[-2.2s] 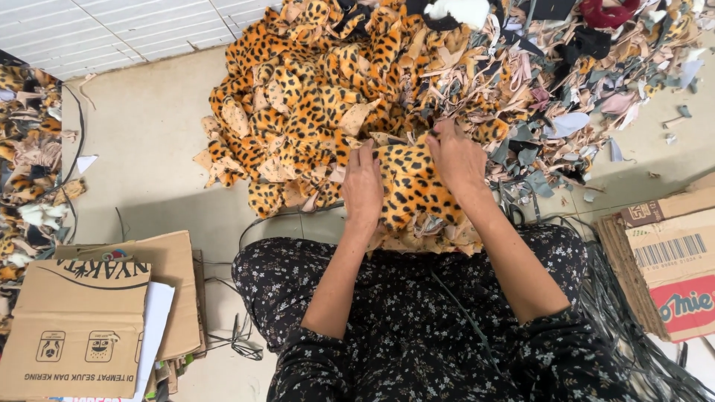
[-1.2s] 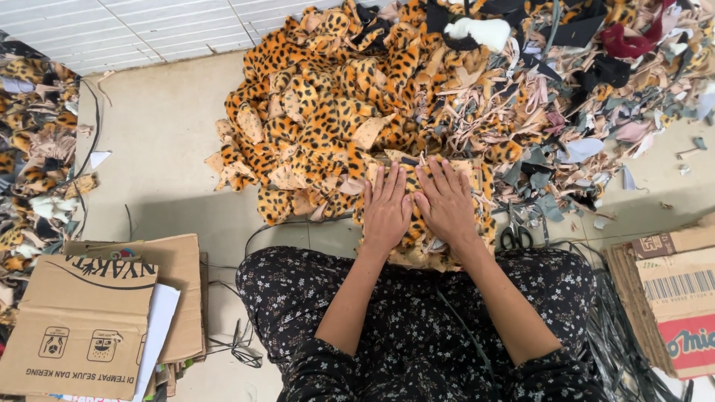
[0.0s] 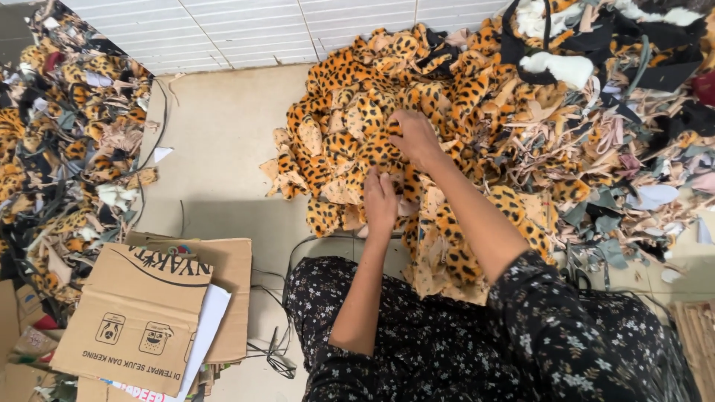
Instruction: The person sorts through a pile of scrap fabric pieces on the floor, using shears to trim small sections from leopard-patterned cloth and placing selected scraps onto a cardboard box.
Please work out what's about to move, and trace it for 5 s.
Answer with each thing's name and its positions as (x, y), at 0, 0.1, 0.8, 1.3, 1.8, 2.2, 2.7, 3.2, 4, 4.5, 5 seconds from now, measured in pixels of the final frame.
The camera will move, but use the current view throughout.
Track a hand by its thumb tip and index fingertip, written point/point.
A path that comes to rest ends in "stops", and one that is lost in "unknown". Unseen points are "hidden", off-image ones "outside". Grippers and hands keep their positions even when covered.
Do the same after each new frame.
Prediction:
wide leopard-print fabric scrap: (382, 151) (384, 148) (505, 249) (514, 288) (548, 292) (535, 287) (514, 277) (508, 272) (492, 265) (492, 265) hidden
left hand: (384, 173)/(375, 166) (380, 167)/(370, 163) (476, 238)/(474, 226) (491, 291)/(479, 284) (557, 286)/(540, 253) (492, 294)/(489, 286) (480, 285)/(473, 267) (473, 269)/(466, 248) (497, 261)/(491, 229) (492, 253)/(481, 221) (424, 199)/(413, 183)
right hand: (390, 137)/(391, 121) (387, 137)/(391, 132) (535, 247)/(524, 222) (540, 272)/(534, 264) (547, 306)/(539, 284) (561, 296)/(557, 275) (547, 283)/(547, 280) (541, 279)/(546, 278) (492, 246)/(501, 217) (495, 220)/(499, 196) (430, 150)/(426, 143)

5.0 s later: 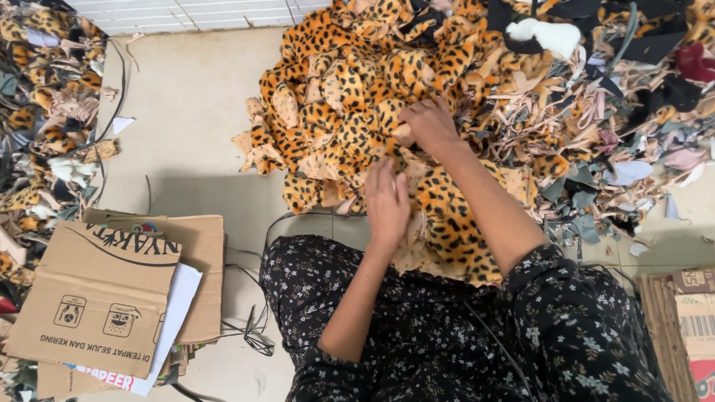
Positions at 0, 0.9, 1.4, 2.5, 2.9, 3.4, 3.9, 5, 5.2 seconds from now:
long leopard-print fabric scrap: (393, 123) (425, 197) (418, 215) (411, 223) (418, 217) (420, 221) (420, 221) hidden hidden
thin leopard-print fabric scrap: hidden hidden hidden hidden hidden hidden hidden (379, 163) (401, 153)
left hand: (403, 175)/(393, 159) (419, 197)/(415, 185) (412, 187)/(407, 163) (413, 187)/(426, 166) (423, 166)/(425, 132) (432, 197)/(418, 161) (447, 221)/(439, 189) (384, 166)/(379, 166) (397, 151)/(390, 147)
right hand: (412, 125)/(408, 118) (453, 162)/(434, 155) (424, 264)/(420, 248) (417, 269)/(427, 257) (438, 257)/(441, 260) (443, 252)/(442, 242) (449, 226)/(455, 193) (377, 176)/(368, 155) (394, 149)/(384, 136)

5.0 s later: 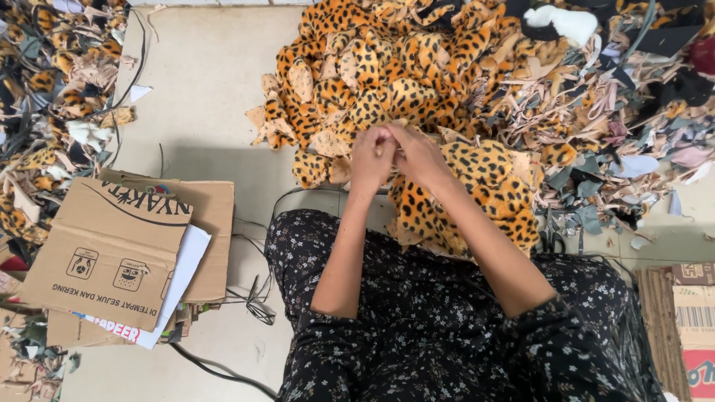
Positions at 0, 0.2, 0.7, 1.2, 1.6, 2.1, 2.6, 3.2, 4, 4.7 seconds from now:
thin leopard-print fabric scrap: (391, 136) (414, 124) (505, 134) (535, 175) (525, 171) (553, 166) (432, 89) hidden hidden hidden
small orange leopard-print scrap: (555, 156) (555, 156) (555, 156) (555, 156) (555, 156) (555, 156) (551, 153) (582, 150) (514, 169) (511, 167)
left hand: (396, 138)/(392, 139) (411, 120)/(404, 117) (464, 140)/(466, 132) (520, 155)/(517, 150) (506, 152)/(505, 145) (563, 160)/(557, 143) (419, 85)/(425, 73) (580, 111)/(561, 127) (509, 149)/(498, 136) (503, 145)/(494, 143)
right hand: (389, 149)/(381, 128) (408, 120)/(399, 106) (554, 120)/(566, 97) (580, 195)/(571, 182) (555, 197)/(549, 188) (563, 171)/(556, 160) (560, 162)/(554, 149) (605, 133)/(611, 127) (544, 167)/(538, 166) (541, 168)/(538, 155)

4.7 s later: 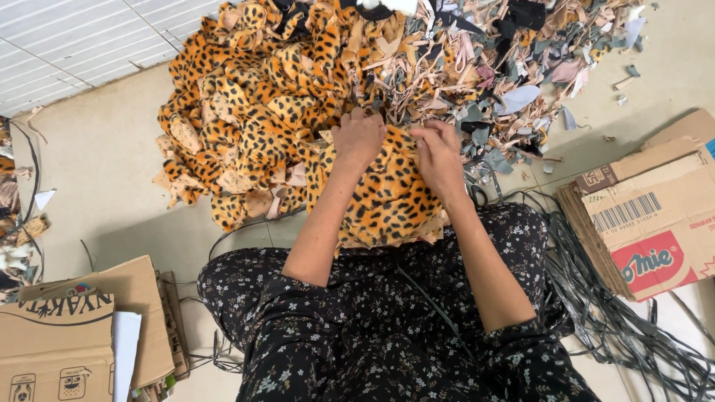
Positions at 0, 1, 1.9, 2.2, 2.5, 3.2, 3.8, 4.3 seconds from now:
small orange leopard-print scrap: (398, 145) (372, 145) hidden hidden hidden hidden hidden hidden
left hand: (383, 128)/(377, 128) (363, 173)/(355, 146) (365, 172)/(357, 145) (363, 172)/(355, 146) (362, 180)/(353, 152) (346, 169)/(323, 149) (351, 173)/(336, 152) (569, 203)/(563, 177)
right hand: (420, 139)/(411, 128) (364, 171)/(362, 144) (358, 240)/(377, 235) (370, 229)/(383, 235) (370, 208)/(381, 184) (362, 193)/(367, 160) (363, 192)/(368, 161) (565, 210)/(594, 196)

